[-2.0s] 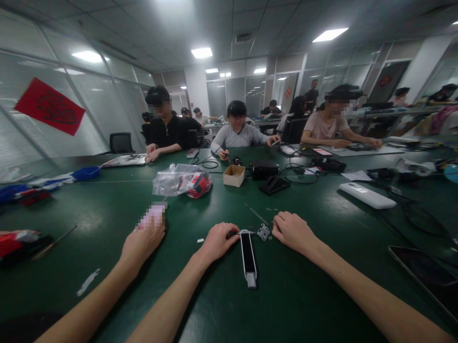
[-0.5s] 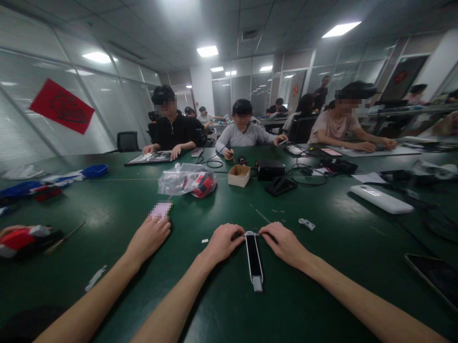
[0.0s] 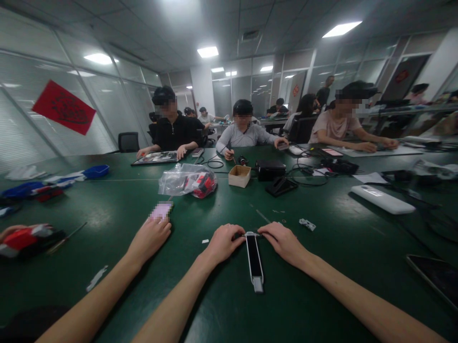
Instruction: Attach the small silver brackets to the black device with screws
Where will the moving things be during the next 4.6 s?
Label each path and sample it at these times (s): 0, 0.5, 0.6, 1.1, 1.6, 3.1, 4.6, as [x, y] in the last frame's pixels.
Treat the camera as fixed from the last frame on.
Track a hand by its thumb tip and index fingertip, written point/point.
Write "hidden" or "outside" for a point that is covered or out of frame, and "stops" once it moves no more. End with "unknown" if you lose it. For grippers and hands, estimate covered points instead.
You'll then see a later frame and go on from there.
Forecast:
right hand: [265, 233]/[257, 233] [264, 235]/[257, 234] [264, 235]/[257, 234] [263, 238]/[257, 235] [262, 237]/[255, 234] [295, 235]/[292, 234] [262, 236]/[253, 235]

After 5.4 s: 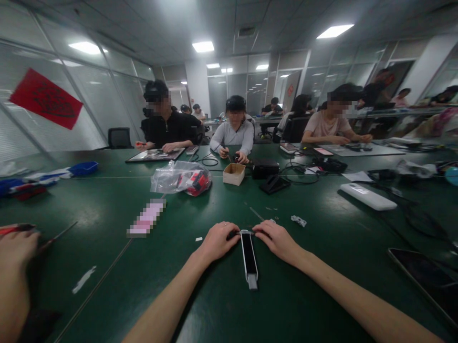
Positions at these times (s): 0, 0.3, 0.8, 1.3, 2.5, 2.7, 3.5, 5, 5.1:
left hand: [239, 237]/[240, 235] [239, 237]/[240, 235] [239, 237]/[240, 235] [153, 249]/[161, 248] [240, 237]/[240, 236] stops
right hand: [258, 233]/[252, 233] [257, 235]/[252, 233] [257, 235]/[252, 233] [255, 234]/[251, 234] [254, 237]/[248, 233] [254, 237]/[247, 232] [255, 236]/[247, 234] [284, 218]/[276, 213] [283, 219]/[276, 214]

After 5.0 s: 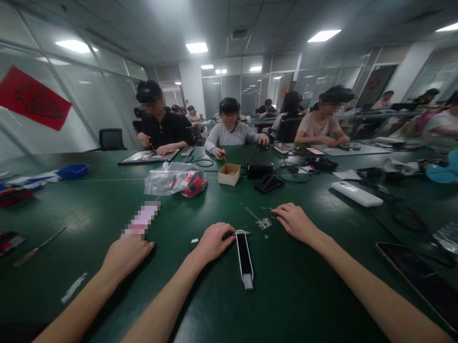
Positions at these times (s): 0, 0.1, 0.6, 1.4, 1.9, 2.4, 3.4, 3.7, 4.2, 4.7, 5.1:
right hand: [278, 217]/[270, 212] [278, 218]/[270, 214] [262, 229]/[259, 219] [258, 225]/[255, 226] [259, 221]/[254, 220] [255, 228]/[247, 225] [253, 235]/[246, 234] [254, 235]/[246, 231] [253, 236]/[245, 231] [251, 237]/[245, 231] [250, 236]/[248, 234]

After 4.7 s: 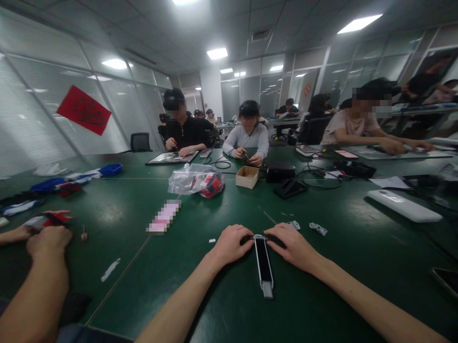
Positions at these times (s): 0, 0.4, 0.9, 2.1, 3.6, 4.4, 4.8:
small silver bracket: [295, 225] [295, 225] hidden [281, 225] [244, 237] stops
left hand: [253, 242]/[254, 239] [249, 242]/[251, 236] [249, 240]/[250, 238] [251, 233]/[251, 230] [243, 229]/[244, 229] [247, 239]/[247, 234] [248, 240]/[249, 237]
right hand: [270, 241]/[264, 235] [270, 241]/[267, 238] [273, 237]/[269, 233] [290, 226]/[287, 225] [270, 238]/[268, 240] stops

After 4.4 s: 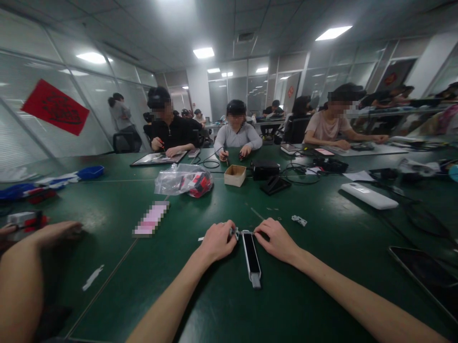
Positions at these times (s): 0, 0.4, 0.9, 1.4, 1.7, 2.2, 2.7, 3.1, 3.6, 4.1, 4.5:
small silver bracket: [299, 220] [299, 220] [298, 219] [300, 217] [287, 220] [272, 239] [273, 225] [276, 219] [262, 233] [261, 235] [259, 238]
right hand: [256, 233]/[254, 236] [257, 232]/[255, 233] [298, 215]/[296, 214] [298, 222]/[293, 216] [286, 225]/[279, 216] [270, 245]/[264, 236] [269, 229]/[264, 218] [270, 222]/[267, 212] [256, 234]/[255, 228] [256, 236]/[256, 232] [258, 233]/[254, 234]

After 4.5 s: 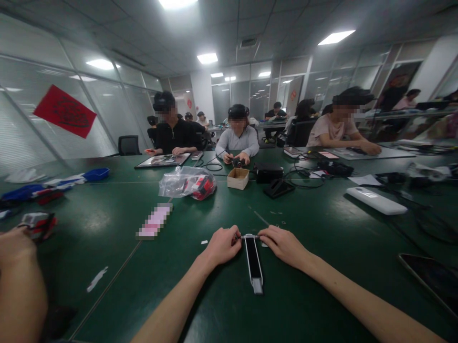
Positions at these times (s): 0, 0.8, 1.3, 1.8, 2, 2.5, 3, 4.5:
right hand: [263, 237]/[258, 237] [263, 242]/[259, 236] [264, 244]/[259, 237] [263, 244]/[258, 238] [263, 242]/[258, 239] [263, 240]/[260, 240] [264, 238]/[260, 238] [276, 224]/[276, 227]

